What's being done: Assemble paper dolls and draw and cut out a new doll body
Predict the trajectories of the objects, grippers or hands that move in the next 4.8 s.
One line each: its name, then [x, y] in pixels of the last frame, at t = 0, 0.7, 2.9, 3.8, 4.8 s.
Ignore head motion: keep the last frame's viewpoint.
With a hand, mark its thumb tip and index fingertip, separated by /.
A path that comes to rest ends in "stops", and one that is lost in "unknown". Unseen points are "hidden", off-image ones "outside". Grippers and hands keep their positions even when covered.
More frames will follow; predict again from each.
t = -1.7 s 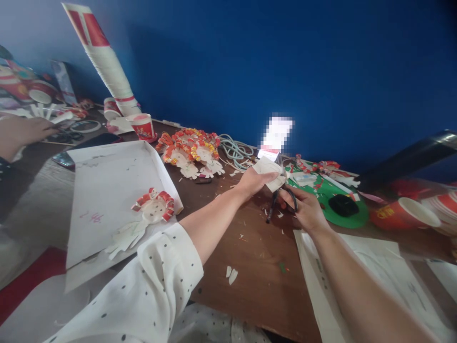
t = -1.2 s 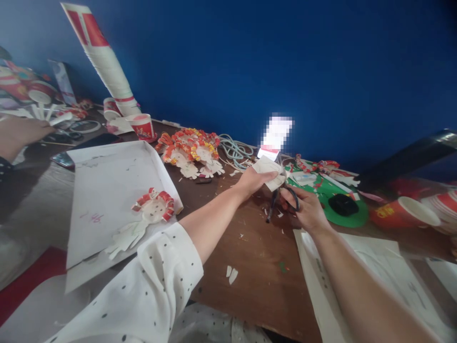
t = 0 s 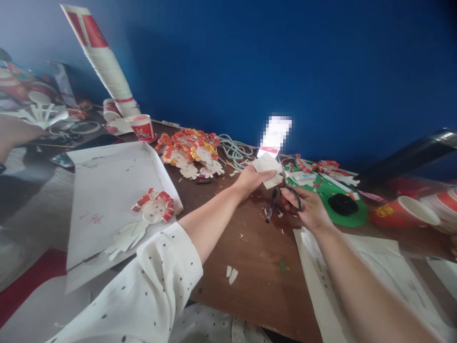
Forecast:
right hand: [283, 190]/[281, 196] [282, 190]/[274, 187] [280, 192]/[273, 187] stops

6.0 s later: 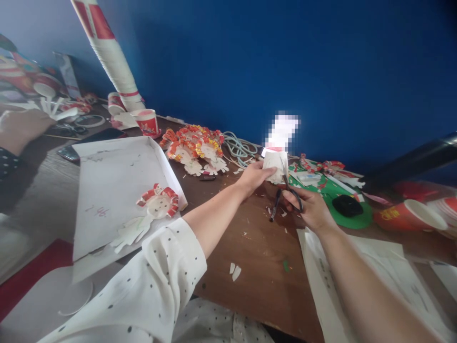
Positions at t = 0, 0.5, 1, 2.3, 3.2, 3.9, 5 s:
white paper cup piece: [276, 165] [276, 165] [278, 164] [279, 173] [294, 176] [291, 181] [294, 181]
black-handled scissors: [289, 191] [290, 190] [290, 190] [294, 193] [299, 196] stops
left hand: [277, 168]/[277, 167] [277, 170]/[277, 168] [279, 168]/[278, 165] [276, 162]/[275, 165] [288, 177]/[288, 179] [288, 171]/[282, 176] [290, 172]/[283, 176]
right hand: [284, 191]/[277, 187] [283, 192]/[278, 186] [284, 191]/[279, 186] [287, 189]/[287, 200] [289, 188]/[291, 198] [285, 192]/[286, 202] [288, 191]/[287, 197]

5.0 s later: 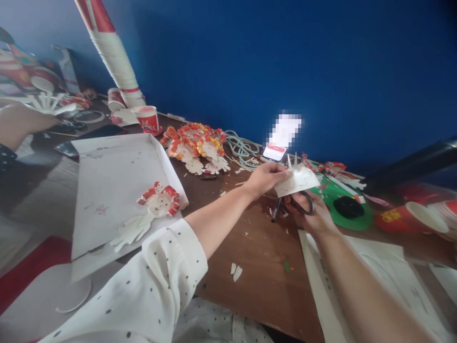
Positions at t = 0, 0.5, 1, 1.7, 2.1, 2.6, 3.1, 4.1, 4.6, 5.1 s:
white paper cup piece: [297, 181] [297, 180] [297, 181] [294, 183] [290, 177] [290, 181] [291, 187] [293, 184] [290, 183] [287, 185]
black-handled scissors: [299, 199] [299, 199] [300, 199] [300, 201] [299, 198] [304, 200] [307, 204] [302, 201] [307, 186] [310, 181]
right hand: [291, 192]/[289, 198] [291, 191]/[289, 198] [291, 191]/[291, 200] [293, 192]/[288, 198] [291, 193]/[286, 196] [300, 194]/[293, 197] [300, 198]/[296, 201] [294, 193]/[294, 202] [299, 184]/[297, 189] [294, 186]/[296, 176]

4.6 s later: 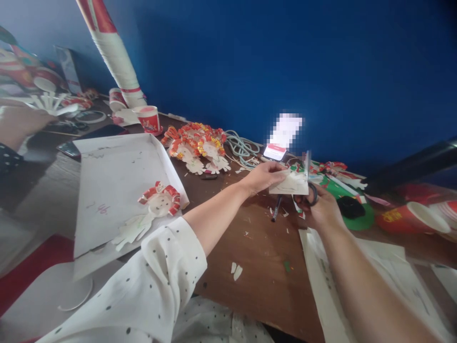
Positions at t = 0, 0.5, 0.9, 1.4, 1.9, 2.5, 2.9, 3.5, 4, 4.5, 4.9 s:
white paper cup piece: [291, 183] [288, 184] [283, 172] [275, 163] stops
black-handled scissors: [308, 186] [311, 181] [302, 182] [291, 187] stops
right hand: [299, 183]/[298, 189] [295, 186]/[297, 176] [287, 186]/[291, 177] [285, 188]/[278, 184] [286, 189]/[278, 185] [285, 188]/[279, 188] [286, 188]/[285, 198] [285, 188]/[278, 187] stops

